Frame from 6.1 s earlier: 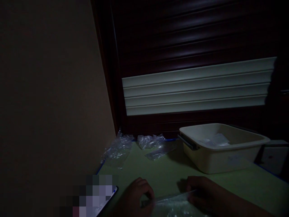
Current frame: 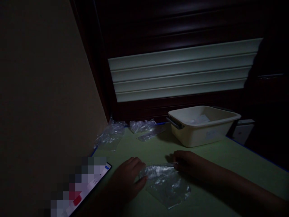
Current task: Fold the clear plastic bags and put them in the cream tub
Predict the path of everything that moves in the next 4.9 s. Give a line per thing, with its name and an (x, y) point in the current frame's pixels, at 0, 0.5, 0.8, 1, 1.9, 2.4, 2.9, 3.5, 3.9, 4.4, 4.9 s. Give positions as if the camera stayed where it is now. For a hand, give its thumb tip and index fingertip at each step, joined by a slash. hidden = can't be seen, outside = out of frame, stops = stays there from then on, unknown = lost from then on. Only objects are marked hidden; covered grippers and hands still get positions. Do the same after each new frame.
clear plastic bag: (166, 183) (164, 182) (162, 180) (162, 179) (160, 180) (158, 181) (155, 181) (158, 180) (154, 184) (163, 181) (154, 169)
left hand: (142, 175)/(146, 170) (142, 176)/(142, 176) (141, 178)/(143, 171) (142, 179)/(145, 172) (137, 173)/(143, 177) (139, 172)/(142, 178) (145, 190)/(154, 183) (153, 196)/(152, 193) (155, 199)/(151, 200) (156, 198)/(149, 200) (155, 197)/(156, 185)
right hand: (177, 165)/(177, 168) (174, 166)/(175, 166) (177, 170)/(171, 165) (177, 168)/(174, 167) (180, 170)/(173, 174) (175, 180)/(163, 172) (164, 186)/(164, 189) (159, 190)/(167, 194) (162, 202)/(153, 182) (190, 203)/(173, 176) (162, 194)/(156, 166)

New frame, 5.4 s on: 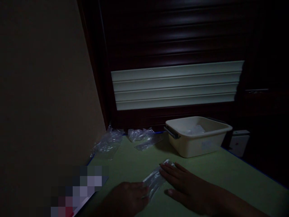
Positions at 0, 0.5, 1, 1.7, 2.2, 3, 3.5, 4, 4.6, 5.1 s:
left hand: (149, 207)/(149, 203) (154, 213)/(154, 210) (145, 193)/(152, 195) (145, 192)/(150, 195) (147, 193)/(151, 198) (143, 186)/(150, 179) (143, 186)/(150, 176) (152, 190)/(156, 194) (142, 189)/(156, 185) (145, 187)/(151, 187)
right hand: (167, 194)/(159, 171) (165, 192)/(163, 199) (162, 197)/(159, 200) (169, 192)/(160, 192) (165, 194)/(158, 195) (163, 191)/(159, 185) (165, 192)/(163, 183) (166, 191)/(156, 189) (167, 188)/(161, 191) (168, 194)/(156, 189)

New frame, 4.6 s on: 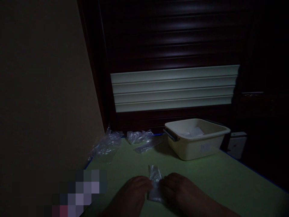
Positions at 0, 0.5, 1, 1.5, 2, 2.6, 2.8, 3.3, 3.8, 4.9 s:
clear plastic bag: (155, 184) (154, 184) (154, 190) (149, 195) (150, 189) (150, 189) (149, 189) (148, 183) (148, 185) (189, 126)
left hand: (142, 194)/(156, 189) (144, 191)/(151, 192) (145, 192)/(151, 189) (139, 190)/(145, 181) (144, 191)/(145, 196) (142, 196)/(145, 192) (141, 195)/(143, 189) (146, 180)/(145, 186) (147, 185)/(144, 185) (165, 145)/(169, 145)
right hand: (167, 192)/(161, 196) (168, 198)/(156, 193) (158, 198)/(153, 185) (160, 196)/(157, 201) (159, 199)/(152, 195) (160, 188)/(155, 184) (155, 187)/(152, 182) (149, 180)/(156, 181) (149, 177)/(154, 182) (193, 122)/(194, 127)

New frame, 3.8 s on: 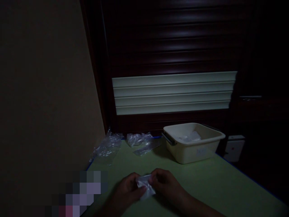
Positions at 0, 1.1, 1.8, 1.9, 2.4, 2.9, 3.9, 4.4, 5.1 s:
clear plastic bag: (146, 186) (186, 131) (179, 131) (174, 134) (174, 143) hidden hidden hidden hidden
clear plastic bag: (147, 148) (147, 148) (147, 148) (147, 148) (147, 148) (147, 148) (145, 151) (148, 187) (143, 179)
left hand: (145, 187)/(143, 186) (163, 149)/(167, 149) (172, 146)/(178, 142) (172, 146)/(178, 142) (172, 147)/(180, 142) (164, 152)/(171, 146) (135, 170)/(138, 166) (148, 183)/(146, 176) unknown
right hand: (147, 179)/(152, 184) (190, 128)/(191, 132) (179, 127)/(181, 127) (173, 129)/(173, 129) (168, 141)/(167, 139) (167, 126)/(164, 127) (150, 149)/(149, 153) (145, 174)/(147, 176) (154, 162)/(154, 163)

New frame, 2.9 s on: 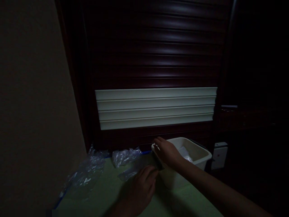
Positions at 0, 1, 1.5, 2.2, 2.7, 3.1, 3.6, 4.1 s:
clear plastic bag: (131, 172) (131, 178) outside outside outside outside outside (128, 211)
left hand: (152, 179)/(160, 171) (117, 206)/(122, 199) outside/(130, 215) unknown
right hand: (156, 146)/(153, 146) (136, 175)/(136, 180) outside (139, 198)/(141, 196) outside/(130, 207) outside/(131, 215) (137, 216)/outside (143, 200)/(142, 201)

